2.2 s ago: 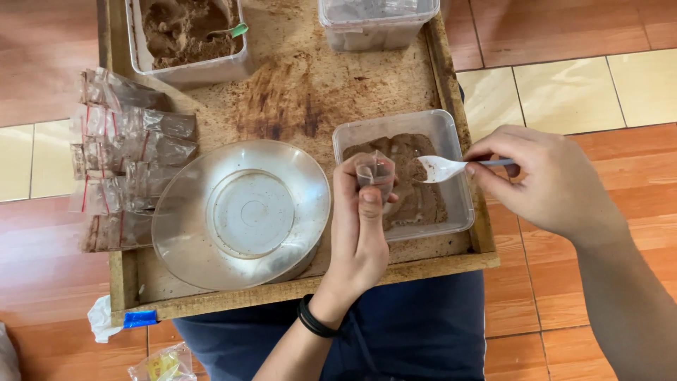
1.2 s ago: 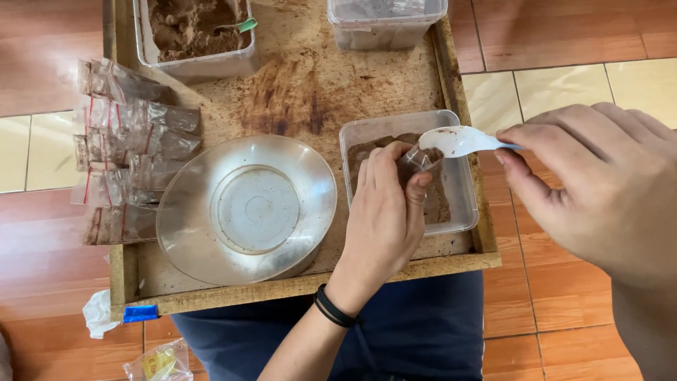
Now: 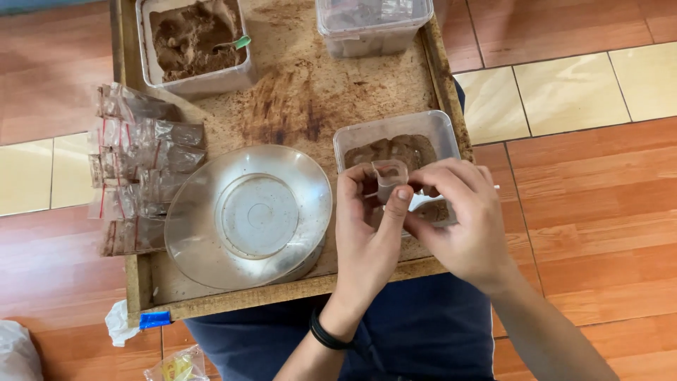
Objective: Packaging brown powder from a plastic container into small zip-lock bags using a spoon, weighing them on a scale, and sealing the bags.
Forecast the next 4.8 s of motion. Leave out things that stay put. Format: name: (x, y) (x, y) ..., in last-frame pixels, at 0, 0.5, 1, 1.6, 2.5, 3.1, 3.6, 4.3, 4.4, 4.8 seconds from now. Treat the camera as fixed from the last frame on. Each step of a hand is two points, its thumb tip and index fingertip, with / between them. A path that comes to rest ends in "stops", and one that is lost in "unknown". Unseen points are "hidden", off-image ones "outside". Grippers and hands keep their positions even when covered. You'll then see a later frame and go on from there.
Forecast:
small clear zip-lock bag: (389, 180) (410, 186) (451, 166) (441, 172) (437, 177) (424, 167) (421, 161) (421, 165) (425, 164) (415, 174)
left hand: (407, 192)/(387, 169) (388, 175)/(399, 176) (418, 188)/(409, 172) (430, 188)/(428, 182) (425, 196)/(419, 187) (398, 227)/(392, 201) (396, 223)/(389, 204) (406, 171)/(405, 166) (406, 168)/(409, 165) (397, 172)/(405, 173)
right hand: (399, 211)/(408, 183) (423, 192)/(424, 187) (463, 172)/(468, 167) (434, 199)/(441, 181) (445, 190)/(443, 165) (416, 179)/(429, 154) (406, 183)/(417, 154) (410, 184)/(418, 145) (419, 182)/(421, 147) (441, 167)/(413, 167)

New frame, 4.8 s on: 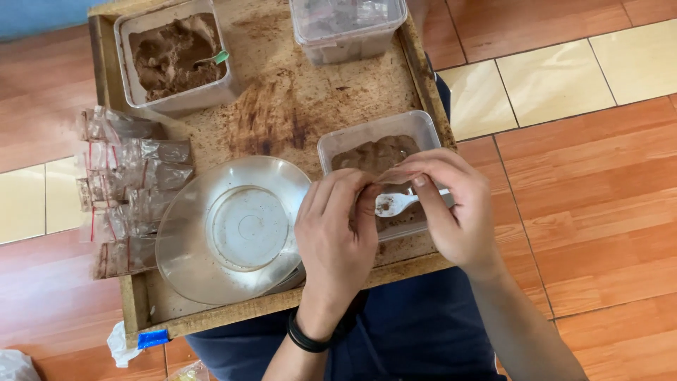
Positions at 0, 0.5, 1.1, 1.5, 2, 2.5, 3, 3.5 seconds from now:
small clear zip-lock bag: (391, 178) (397, 186) (404, 195) (409, 201) (409, 192) (278, 190) (119, 248) (132, 238)
left hand: (373, 178)/(380, 178) (384, 185)/(389, 182) (360, 216)/(353, 208) (363, 224)/(352, 210) (347, 230)/(343, 222) (215, 235)/(192, 227) (84, 274)/(82, 273) (110, 258)/(100, 252)
right hand: (417, 169)/(389, 170) (406, 180)/(400, 179) (415, 197)/(422, 187) (425, 200)/(425, 189) (432, 187)/(430, 169) (431, 187)/(430, 157) (395, 207)/(394, 179) (398, 212)/(394, 186)

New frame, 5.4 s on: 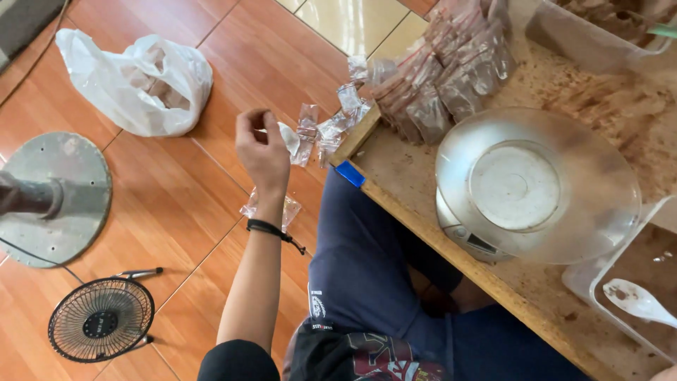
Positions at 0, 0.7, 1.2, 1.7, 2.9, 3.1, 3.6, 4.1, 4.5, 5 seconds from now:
small clear zip-lock bag: hidden (313, 139) (526, 262) outside outside outside outside outside outside outside
left hand: (272, 121)/(275, 117) (312, 154)/(308, 152) (476, 268)/(475, 247) outside outside outside outside outside outside outside

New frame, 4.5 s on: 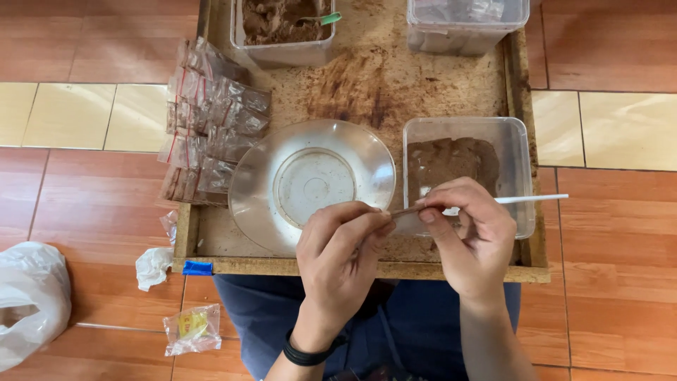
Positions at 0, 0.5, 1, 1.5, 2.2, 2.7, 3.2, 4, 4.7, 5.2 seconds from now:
small clear zip-lock bag: (405, 218) (410, 218) (402, 220) (396, 219) (422, 211) (427, 209) (429, 213) (428, 220) (419, 222) (429, 225)
left hand: (393, 229)/(385, 219) (394, 228)/(393, 220) (386, 225)/(384, 209) (387, 224)/(381, 209) (417, 223)/(417, 206) (412, 216)/(409, 200) (413, 216)/(408, 203) (419, 222)/(411, 214) (414, 223)/(408, 212) (417, 226)/(416, 212)
right hand: (417, 215)/(424, 207) (419, 218)/(426, 206) (410, 219)/(418, 208) (402, 220)/(410, 210) (427, 210)/(432, 199) (403, 225)/(417, 181) (401, 236)/(419, 186) (406, 250)/(416, 192) (400, 255)/(417, 192) (405, 247)/(412, 198)

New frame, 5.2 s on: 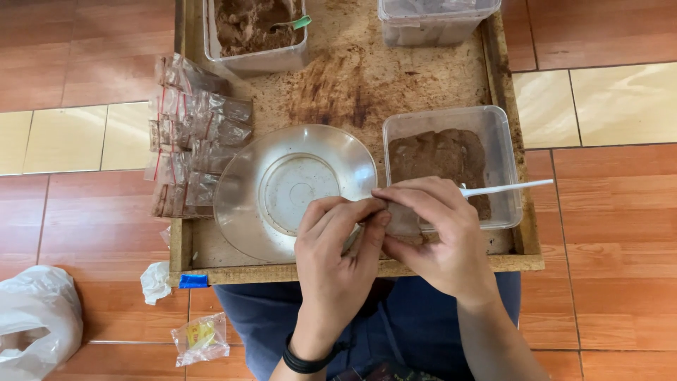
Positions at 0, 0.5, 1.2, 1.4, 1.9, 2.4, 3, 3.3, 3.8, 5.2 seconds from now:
white plastic spoon: (481, 192) (481, 192) (481, 192) (481, 192) (483, 189) (469, 174) (435, 195) (480, 142) (452, 168) (438, 163)
small clear zip-lock bag: (398, 219) (408, 213) (395, 216) (399, 219) (397, 237) (403, 288) (403, 274) (400, 273) (394, 276) (393, 276)
left hand: (385, 221)/(381, 207) (414, 246)/(385, 192) (408, 241)/(387, 194) (416, 241)/(393, 201) (422, 267)/(394, 213) (425, 315)/(409, 269) (425, 301)/(408, 250) (423, 300)/(404, 251) (415, 303)/(399, 254) (417, 300)/(394, 252)
right hand: (378, 242)/(379, 193) (399, 228)/(403, 198) (391, 238)/(408, 165) (396, 244)/(413, 163) (483, 187)/(490, 177) (469, 177)/(471, 166) (442, 194)/(438, 186) (494, 144)/(489, 137) (466, 174)/(464, 167) (458, 169)/(447, 160)

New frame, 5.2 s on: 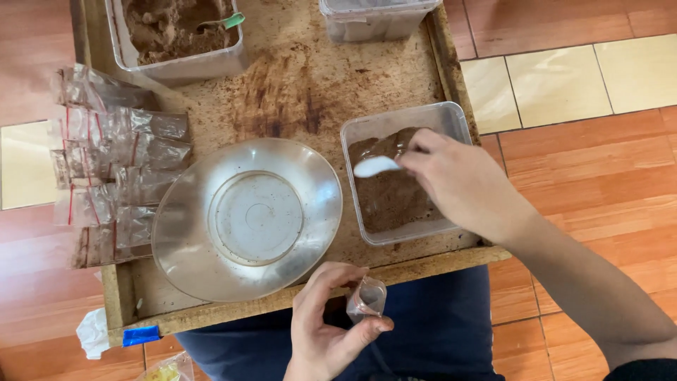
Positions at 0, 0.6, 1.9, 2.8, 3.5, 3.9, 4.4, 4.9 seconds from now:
white plastic spoon: (398, 164) (447, 136) (438, 184) (451, 185) (543, 153) (536, 154) (513, 173) (493, 159)
small clear zip-lock bag: (366, 300) (362, 296) (386, 292) (396, 277) (445, 197) (439, 178) (451, 178) (451, 172)
left hand: (396, 325)/(364, 271) (389, 319)/(361, 269) (415, 314)/(385, 268) (428, 304)/(395, 254) (472, 215)/(448, 170) (472, 193)/(437, 152) (466, 198)/(439, 155) (467, 191)/(441, 148)
right hand: (419, 169)/(406, 159) (480, 150)/(467, 139) (445, 187)/(442, 181) (456, 193)/(451, 179) (562, 155)/(565, 142) (554, 156)/(560, 148) (527, 175)/(532, 165) (509, 153)/(521, 151)

